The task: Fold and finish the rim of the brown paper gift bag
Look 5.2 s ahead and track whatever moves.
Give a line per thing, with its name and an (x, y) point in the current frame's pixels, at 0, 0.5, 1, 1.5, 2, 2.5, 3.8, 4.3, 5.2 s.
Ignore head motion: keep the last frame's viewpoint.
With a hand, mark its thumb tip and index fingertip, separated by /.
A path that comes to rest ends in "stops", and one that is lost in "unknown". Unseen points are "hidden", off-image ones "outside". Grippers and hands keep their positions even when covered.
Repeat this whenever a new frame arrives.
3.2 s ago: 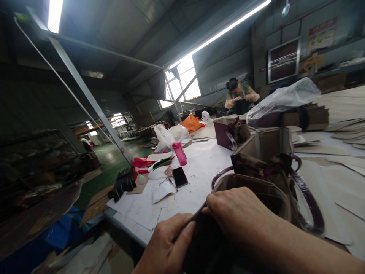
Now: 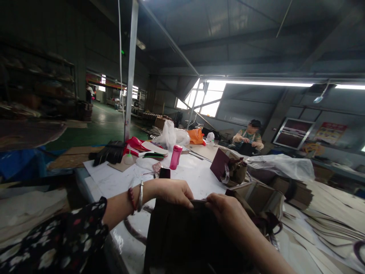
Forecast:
brown gift bag: (191, 237) (195, 243) (196, 245) (198, 246) (205, 255) (208, 259) outside outside outside
left hand: (190, 208)/(190, 215) (200, 207)/(201, 213) (200, 208)/(200, 215) (214, 211)/(216, 217) (215, 210)/(215, 219) (218, 212)/(226, 218) (232, 225)/(236, 233) (235, 229)/(242, 237) (240, 236)/(245, 244)
right hand: (210, 203)/(208, 210) (222, 212)/(218, 202) (223, 208)/(216, 207) (224, 209)/(221, 211) (242, 232)/(241, 229) (242, 219)/(245, 226) (259, 247)/(258, 251) (261, 260)/(258, 242) (278, 272)/outside

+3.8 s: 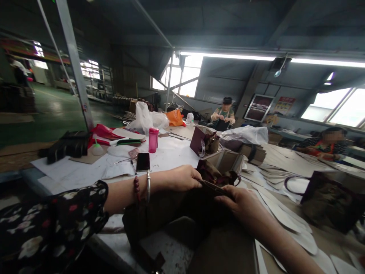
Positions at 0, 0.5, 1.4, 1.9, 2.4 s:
brown gift bag: (191, 227) (192, 231) (195, 232) (197, 236) (195, 229)
left hand: (199, 187)/(203, 192) (201, 189)/(208, 193) (205, 193)/(210, 198) (209, 204)/(217, 208) (209, 193)/(206, 201)
right hand: (220, 197)/(219, 200) (220, 205)/(220, 194) (231, 210)/(228, 214) (233, 212)/(228, 209) (231, 200)/(220, 196)

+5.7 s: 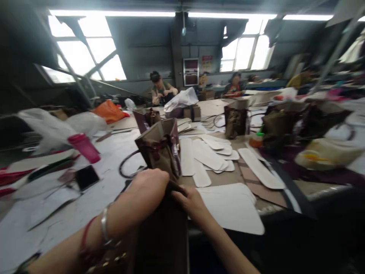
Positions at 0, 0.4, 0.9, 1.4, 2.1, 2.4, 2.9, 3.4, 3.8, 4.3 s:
brown gift bag: (154, 232) (154, 237) (157, 234) (152, 239) (145, 245) (147, 245) (149, 245) (141, 256) (142, 250) (142, 252)
left hand: (166, 185)/(163, 186) (167, 187)/(168, 190) (163, 189)/(164, 194) (150, 203)/(162, 190) (139, 216)/(157, 207) (143, 216)/(161, 208) (145, 218)/(160, 210) (141, 216)/(152, 215) (149, 212)/(158, 216) (162, 193)/(164, 186)
right hand: (171, 194)/(170, 192) (180, 197)/(176, 199) (182, 197)/(176, 199) (174, 199)/(166, 196) (171, 209)/(162, 198) (172, 209)/(165, 195) (174, 207)/(165, 198) (166, 221)/(157, 215) (163, 221)/(158, 222) (174, 200)/(170, 204)

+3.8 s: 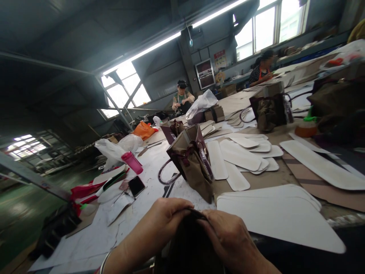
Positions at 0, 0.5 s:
left hand: (190, 212)/(198, 216) (198, 195)/(199, 189)
right hand: (203, 221)/(199, 223) (211, 203)/(208, 207)

